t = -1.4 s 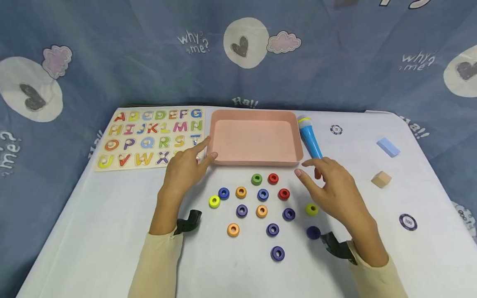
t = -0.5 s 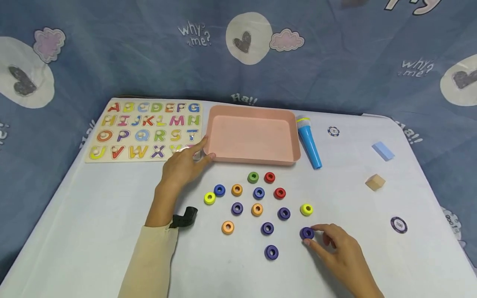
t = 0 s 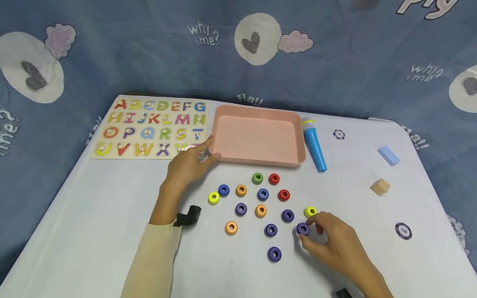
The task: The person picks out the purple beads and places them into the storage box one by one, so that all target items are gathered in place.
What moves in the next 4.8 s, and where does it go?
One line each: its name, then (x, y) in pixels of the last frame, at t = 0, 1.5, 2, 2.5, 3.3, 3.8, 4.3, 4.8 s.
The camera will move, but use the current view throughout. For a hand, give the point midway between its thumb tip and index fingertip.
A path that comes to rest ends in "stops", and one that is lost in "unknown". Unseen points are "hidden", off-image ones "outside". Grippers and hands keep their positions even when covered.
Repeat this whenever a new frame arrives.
purple ring bead: (303, 229) (229, 145) stops
purple ring bead: (241, 209) (241, 209) (241, 209) (241, 209) (241, 210) (241, 180) (245, 149) (244, 146)
right hand: (294, 229) (224, 146) (230, 150) (237, 189) (233, 213) (232, 183) (236, 152) (235, 149)

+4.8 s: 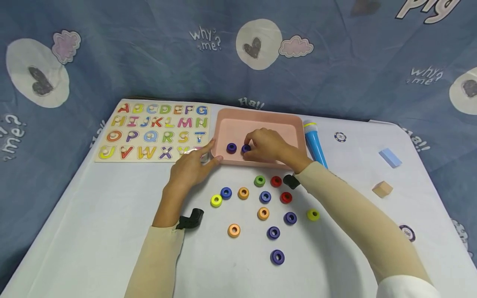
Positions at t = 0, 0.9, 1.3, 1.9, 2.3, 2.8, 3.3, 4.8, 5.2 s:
purple ring bead: (274, 233) (274, 233) (274, 233) (274, 233) (272, 229) (259, 189) (248, 145) (236, 132) (236, 132)
right hand: (237, 151) (252, 165) (265, 197) (265, 234) (263, 230) (251, 192) (240, 147) (232, 131) (235, 139)

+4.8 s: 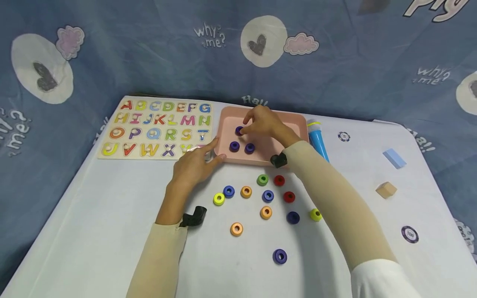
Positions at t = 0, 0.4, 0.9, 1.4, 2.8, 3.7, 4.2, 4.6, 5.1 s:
purple ring bead: (279, 257) (279, 257) (279, 257) (279, 257) (274, 202) (268, 143) (264, 133) (259, 131) (259, 132)
right hand: (235, 129) (239, 138) (254, 191) (268, 239) (266, 204) (262, 145) (256, 136) stops

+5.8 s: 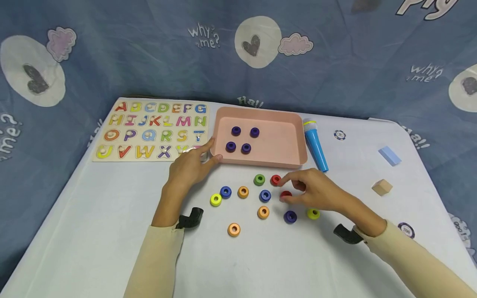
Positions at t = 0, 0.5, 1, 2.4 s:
purple ring bead: (290, 217) (290, 217) (290, 217) (274, 148)
right hand: (272, 195) (284, 221) (283, 218) (266, 149)

